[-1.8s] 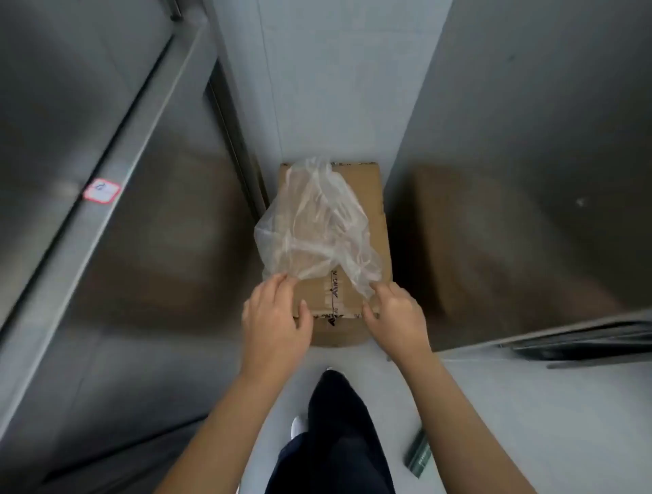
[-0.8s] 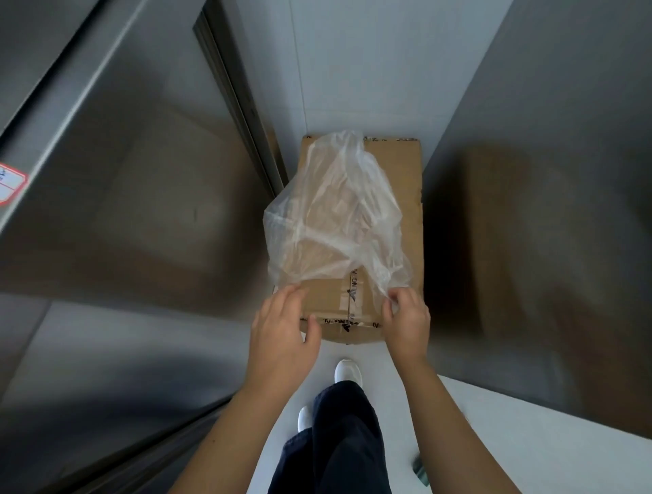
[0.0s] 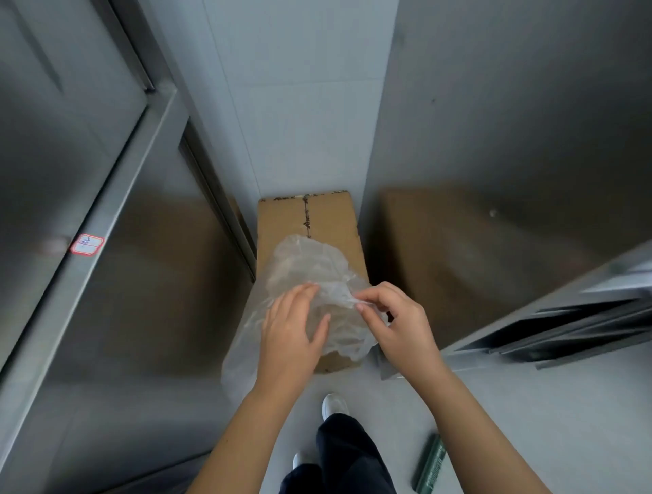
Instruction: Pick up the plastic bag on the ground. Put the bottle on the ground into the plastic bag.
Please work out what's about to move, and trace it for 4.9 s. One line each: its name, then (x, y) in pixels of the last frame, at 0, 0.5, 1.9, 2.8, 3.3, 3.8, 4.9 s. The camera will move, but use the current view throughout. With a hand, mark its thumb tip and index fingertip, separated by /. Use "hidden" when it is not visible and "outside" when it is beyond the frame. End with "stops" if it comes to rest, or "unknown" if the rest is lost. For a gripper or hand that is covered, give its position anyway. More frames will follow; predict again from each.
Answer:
clear plastic bag: (304, 306) (335, 397) hidden outside outside outside outside
left hand: (328, 313)/(319, 282) (325, 358)/(329, 349) outside outside outside outside outside
right hand: (357, 303)/(351, 300) (411, 362)/(411, 368) unknown

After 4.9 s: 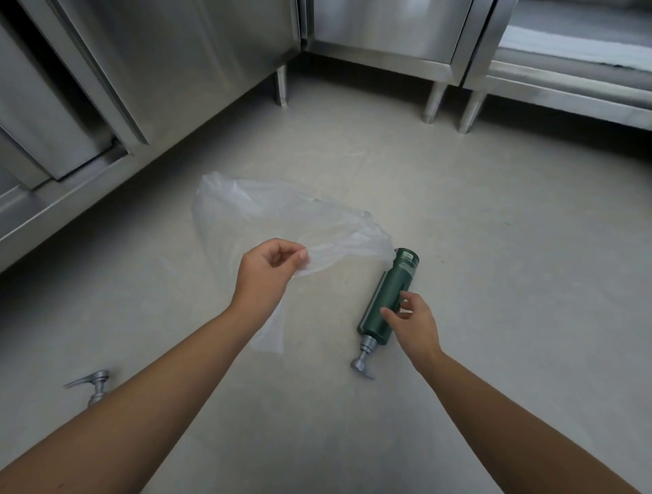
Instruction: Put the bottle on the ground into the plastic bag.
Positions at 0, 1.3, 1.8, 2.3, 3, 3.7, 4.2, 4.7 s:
clear plastic bag: (275, 226) (313, 242) (339, 257) (370, 288) (356, 283) (330, 296) (328, 330) (328, 340)
green pump bottle: (387, 300) (401, 317) (394, 335) (356, 313) (317, 299) (308, 302) (308, 311) (308, 311)
left hand: (305, 252)/(306, 253) (318, 227)/(322, 227) (342, 214)/(349, 211) (338, 229)/(347, 229) (331, 215)/(343, 212) (307, 231)/(317, 227) (320, 259)/(328, 260) (417, 339)/(425, 337)
right hand: (382, 307)/(398, 291) (397, 344)/(405, 327) (419, 376)/(413, 341) (369, 342)/(373, 305) (304, 302)/(317, 282) (310, 309)/(322, 290) (334, 343)/(329, 323) (487, 428)/(475, 405)

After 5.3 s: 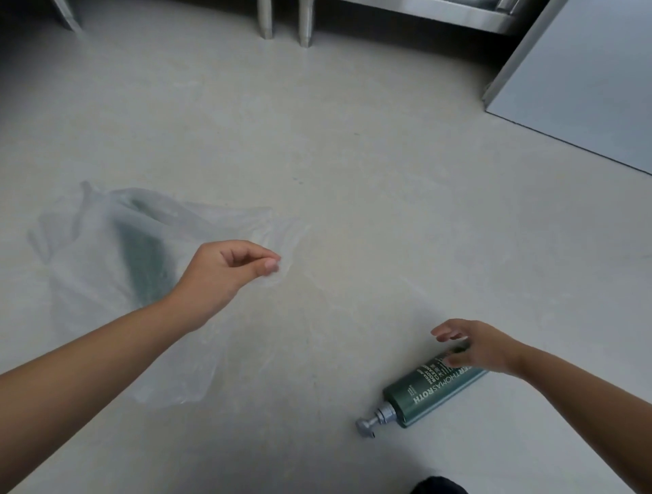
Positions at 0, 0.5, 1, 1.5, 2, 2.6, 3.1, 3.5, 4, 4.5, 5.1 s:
clear plastic bag: (148, 275) (146, 274) (138, 274) (134, 280) (130, 277) (109, 273) (98, 269) (51, 252) (14, 247) (55, 243) (92, 248)
green pump bottle: (430, 387) (429, 389) (402, 341) (385, 336) (358, 302) (292, 315) (242, 299) (177, 273) (163, 241) (190, 229) (208, 245)
left hand: (275, 263)/(282, 260) (276, 259)/(282, 255) (266, 251)/(269, 246) (262, 250)/(265, 245) (240, 219)/(244, 215) (164, 145)/(166, 137) (101, 141)/(103, 131) outside outside outside (70, 163)/(65, 155)
right hand: (444, 365)/(431, 336) (460, 381)/(437, 341) (414, 357)/(415, 328) (391, 372)/(408, 332) (366, 328)/(380, 303) (310, 346)/(321, 313) (253, 331)/(265, 299) (161, 292)/(180, 267) (137, 253)/(167, 236) (161, 243)/(190, 234) (193, 260)/(202, 244)

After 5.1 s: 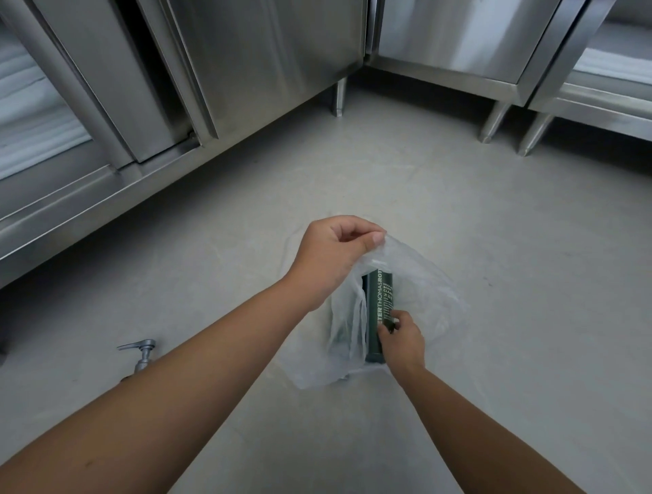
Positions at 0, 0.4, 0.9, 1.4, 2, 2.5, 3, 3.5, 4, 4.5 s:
clear plastic bag: (367, 304) (367, 310) (379, 318) (362, 311) (380, 256) hidden hidden hidden hidden hidden
green pump bottle: (379, 308) (381, 314) outside stops
left hand: (381, 236)/(387, 232) (385, 248)/(392, 246) (383, 261)/(389, 260) (362, 259)/(367, 259) (309, 183)/(316, 179) unknown
right hand: (381, 323)/(390, 311) (385, 343)/(386, 327) (477, 349)/(488, 338) (444, 353)/(448, 353) (461, 276)/(460, 276) unknown

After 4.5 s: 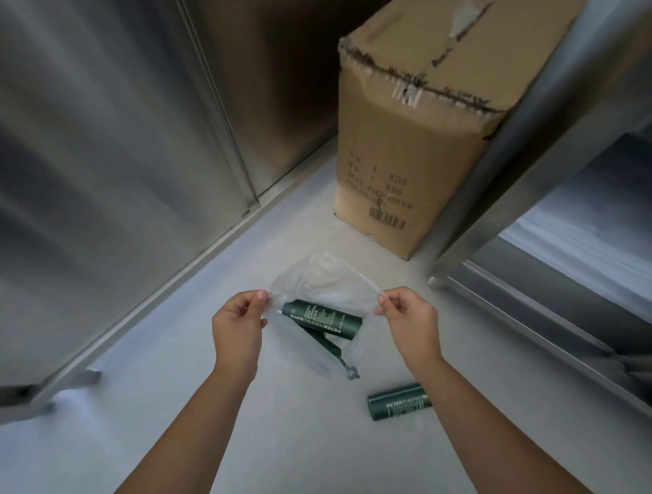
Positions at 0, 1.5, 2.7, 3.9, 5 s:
clear plastic bag: (321, 314) (373, 360) (369, 372) (361, 375) (349, 371)
green pump bottle: (400, 401) (408, 404) (416, 415) (359, 367) (336, 357)
left hand: (262, 292)/(271, 294) (381, 335)/(386, 341) (364, 347)/(368, 355) (330, 348)/(336, 353) (323, 359)/(328, 367)
right hand: (380, 297)/(378, 304) (433, 399)/(433, 377) (428, 433)/(434, 409) (363, 372)/(372, 351) (337, 348)/(338, 333)

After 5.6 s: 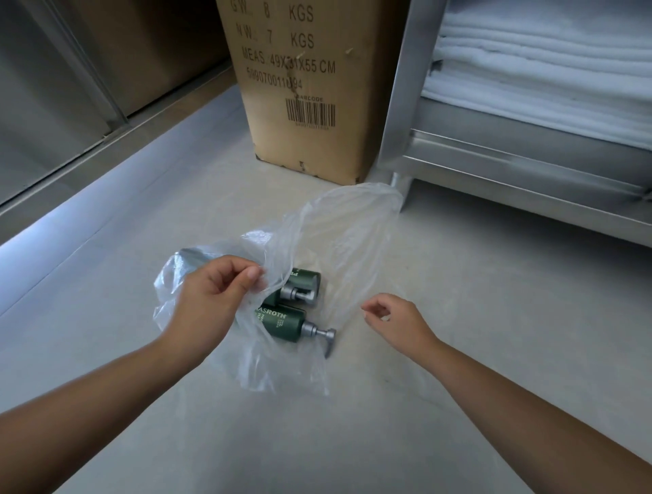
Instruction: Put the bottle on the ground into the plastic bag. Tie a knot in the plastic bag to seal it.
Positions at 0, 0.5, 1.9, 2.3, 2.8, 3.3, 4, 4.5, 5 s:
clear plastic bag: (285, 283) (282, 284) (277, 282) (281, 286) (283, 291) (283, 293) (300, 287) (298, 229) (318, 196)
green pump bottle: (273, 293) (273, 293) (258, 311) (251, 310) (251, 310) (251, 310) (251, 310) (251, 310) hidden
left hand: (255, 265)/(265, 273) (251, 265)/(262, 274) (248, 263)/(258, 274) (244, 272)/(254, 284) (252, 279)/(262, 291) (250, 279)/(258, 290) (244, 264)/(254, 272) (151, 157)/(161, 171) (108, 160)/(109, 154)
right hand: (365, 312)/(362, 309) (342, 328)/(346, 326) (307, 316)/(312, 319) (311, 346)/(319, 351) (342, 334)/(356, 335) (333, 323)/(349, 336) (376, 323)/(379, 327) (427, 229)/(422, 248) (541, 50)/(541, 60)

